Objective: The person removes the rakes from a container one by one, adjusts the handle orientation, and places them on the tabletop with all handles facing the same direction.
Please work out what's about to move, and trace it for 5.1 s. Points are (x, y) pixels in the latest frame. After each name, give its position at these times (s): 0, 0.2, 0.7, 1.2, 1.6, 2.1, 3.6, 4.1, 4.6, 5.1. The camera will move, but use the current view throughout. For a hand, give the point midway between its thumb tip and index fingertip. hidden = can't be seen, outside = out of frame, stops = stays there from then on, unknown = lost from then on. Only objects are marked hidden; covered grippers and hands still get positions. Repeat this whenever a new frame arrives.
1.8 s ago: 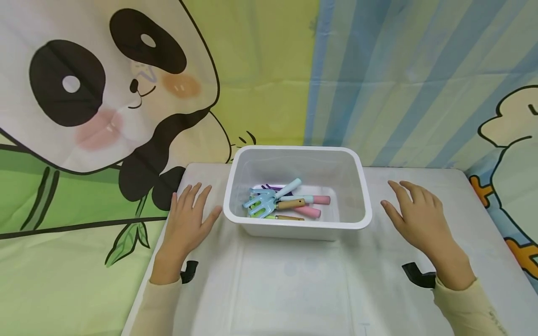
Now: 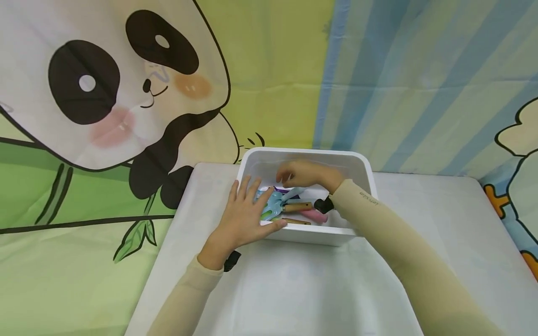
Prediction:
light blue toy rake: (282, 201) (282, 201) (282, 199) (281, 200) (283, 198) (297, 191) (400, 173) (400, 200) (392, 207) (391, 210)
right hand: (279, 185) (280, 189) (284, 194) (285, 198) (289, 196) (309, 194) (398, 178) (399, 203) (392, 212) (392, 213)

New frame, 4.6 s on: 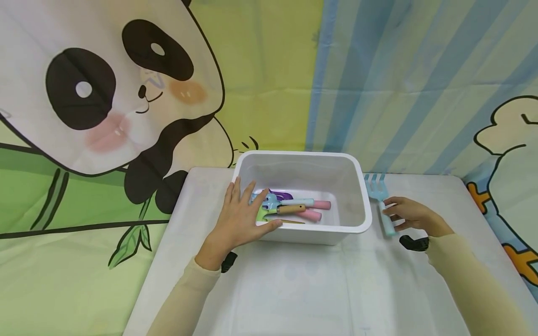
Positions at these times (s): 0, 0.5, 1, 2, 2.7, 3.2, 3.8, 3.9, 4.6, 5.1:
light blue toy rake: (381, 203) (379, 206) (380, 206) (371, 194) stops
right hand: (382, 210) (382, 211) (384, 212) (379, 170) (321, 163) (286, 172) (284, 192) (285, 196) (289, 204) (288, 199)

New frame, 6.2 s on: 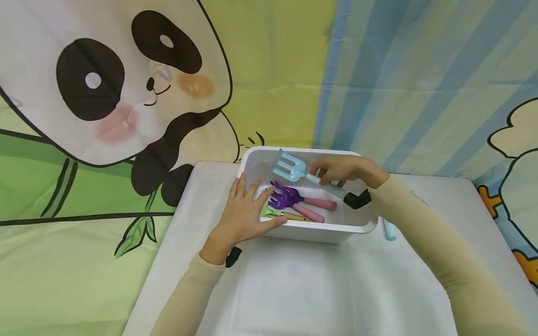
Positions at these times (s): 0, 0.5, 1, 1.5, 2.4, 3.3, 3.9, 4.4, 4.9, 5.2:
light blue toy rake: (310, 176) (327, 169) (369, 171) (401, 188) (411, 210) (393, 201) stops
right hand: (314, 181) (334, 173) (378, 177) (406, 195) (414, 216) (415, 213) (398, 176) (350, 163) (302, 178) (294, 187)

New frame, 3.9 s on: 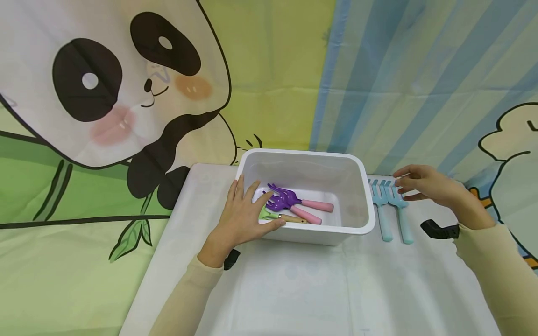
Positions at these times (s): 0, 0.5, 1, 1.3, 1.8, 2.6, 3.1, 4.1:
purple rake with pink handle: (293, 208) (293, 208) (293, 208) (293, 208) (293, 208) (292, 206) (294, 206) (305, 193)
right hand: (394, 178) (348, 165) (300, 180) (292, 189) (293, 202) (292, 213) (294, 211) (307, 194)

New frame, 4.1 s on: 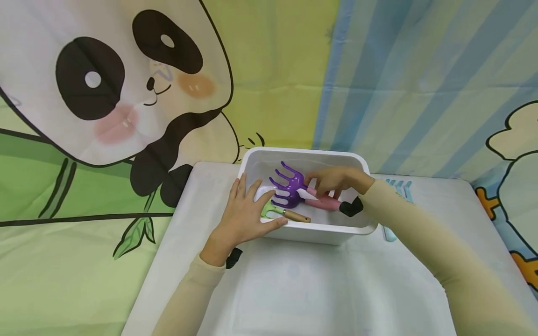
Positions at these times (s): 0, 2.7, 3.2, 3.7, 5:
purple rake with pink handle: (308, 192) hidden (432, 214) (424, 211) (424, 211)

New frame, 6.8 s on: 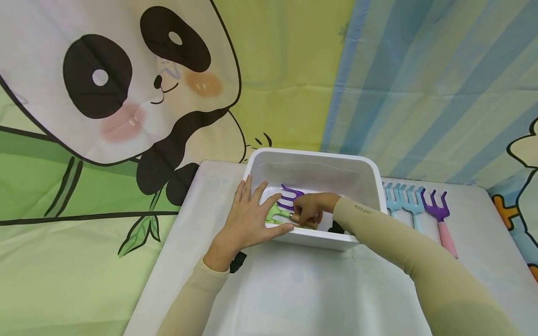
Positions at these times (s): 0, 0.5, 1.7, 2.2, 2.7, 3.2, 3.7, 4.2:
green rake with wooden handle: (291, 217) (292, 218) (308, 194) (331, 189) (381, 191) (414, 205) (426, 241) (416, 274)
right hand: (299, 222) (296, 222) (312, 200) (337, 197) (383, 197) (418, 213) (425, 249) (417, 282)

